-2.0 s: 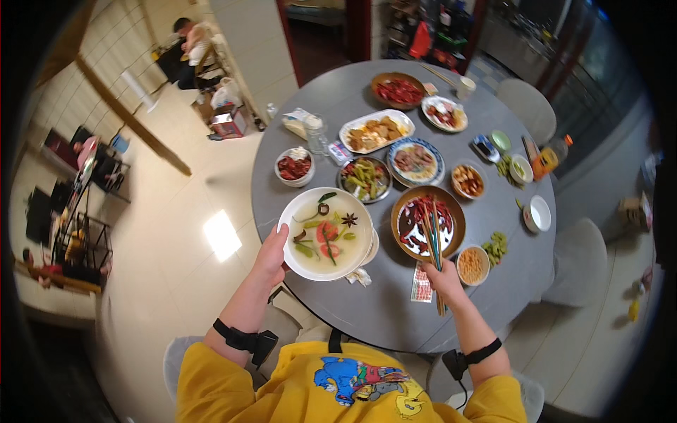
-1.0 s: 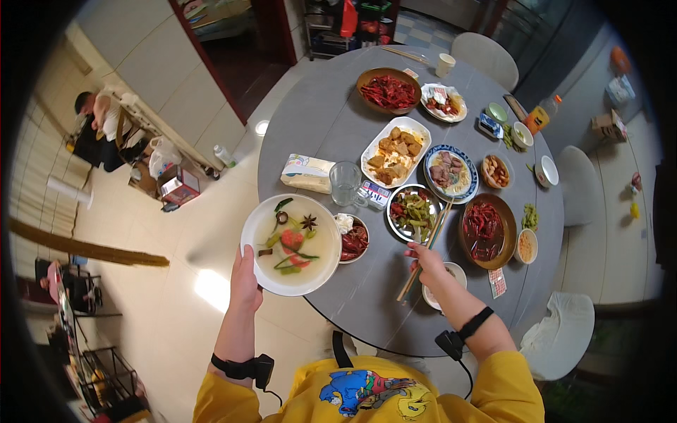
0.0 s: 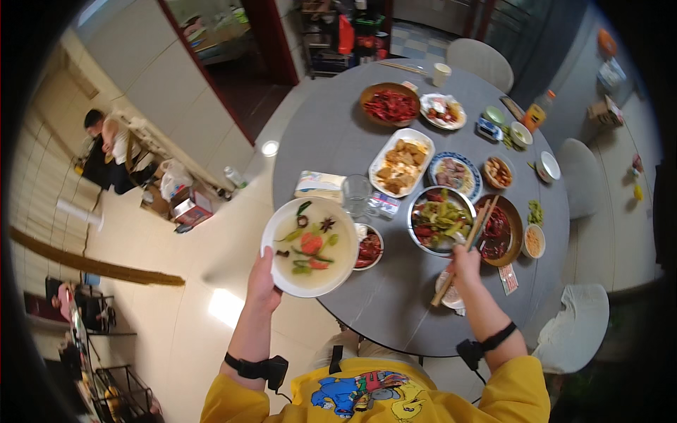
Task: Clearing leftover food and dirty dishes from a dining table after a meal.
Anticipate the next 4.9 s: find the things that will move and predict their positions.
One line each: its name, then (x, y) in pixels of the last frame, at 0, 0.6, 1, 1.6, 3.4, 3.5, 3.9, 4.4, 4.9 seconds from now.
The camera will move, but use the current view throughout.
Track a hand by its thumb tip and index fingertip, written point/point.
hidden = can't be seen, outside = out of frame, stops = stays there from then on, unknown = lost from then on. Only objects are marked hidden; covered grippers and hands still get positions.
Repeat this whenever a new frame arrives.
white soup bowl with strawberry print: (310, 246) (227, 233) (172, 201) (193, 114) outside outside outside outside outside
bunch of chopsticks: (465, 250) (377, 231) (240, 178) (246, 84) (455, 4) (455, 3) outside outside outside
round stainless steel dish: (442, 220) (329, 204) (215, 169) (227, 82) outside outside outside outside outside
left hand: (268, 244)/(279, 236) (191, 231)/(201, 226) (148, 200)/(159, 198) (174, 111)/(181, 114) outside outside outside outside outside
right hand: (457, 243)/(458, 244) (365, 222)/(367, 225) (233, 177)/(238, 177) (242, 85)/(242, 87) (452, 3)/(452, 4) (452, 2)/(452, 2) outside outside outside

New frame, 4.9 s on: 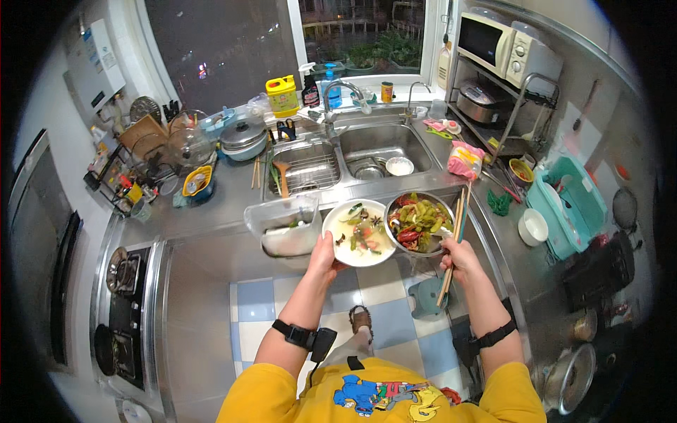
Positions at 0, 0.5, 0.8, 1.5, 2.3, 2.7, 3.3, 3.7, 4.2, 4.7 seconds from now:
white soup bowl with strawberry print: (360, 233) (372, 164) (365, 163) (372, 151) (355, 198) hidden hidden hidden (365, 170) (365, 170)
bunch of chopsticks: (454, 244) (447, 158) (435, 134) (430, 138) (408, 144) (399, 147) (404, 180) (392, 159) stops
round stainless steel dish: (420, 223) (425, 150) (416, 136) (413, 144) (387, 153) (376, 154) (369, 166) (367, 159) (323, 157) (287, 219)
left hand: (327, 227)/(337, 227) (350, 158)/(355, 163) (349, 157)/(348, 159) (366, 155)/(364, 142) (351, 195)/(351, 201) (358, 151)/(364, 155) (348, 165)/(351, 170) (347, 158)/(352, 163) (303, 166)/(305, 172) (282, 245)/(265, 240)
right hand: (444, 240)/(444, 242) (441, 159)/(442, 161) (431, 141)/(431, 143) (427, 146)/(428, 148) (403, 154)/(403, 155) (392, 155)/(394, 159) (401, 185)/(403, 187) (395, 166)/(394, 167) (347, 151)/(336, 150) (294, 205)/(283, 198)

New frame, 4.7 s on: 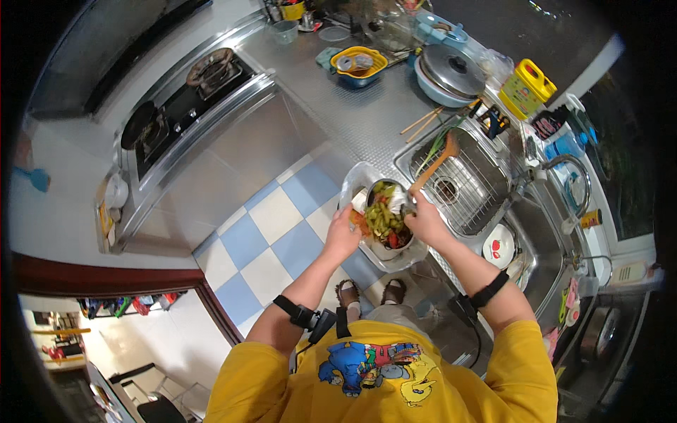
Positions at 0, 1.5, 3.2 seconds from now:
round stainless steel dish: (390, 215) (488, 263) hidden
left hand: (356, 226)/(351, 201) (451, 216)/(446, 213) (140, 396)/(143, 397)
right hand: (412, 213)/(412, 191) (498, 271)/(494, 273) (107, 362)/(109, 362)

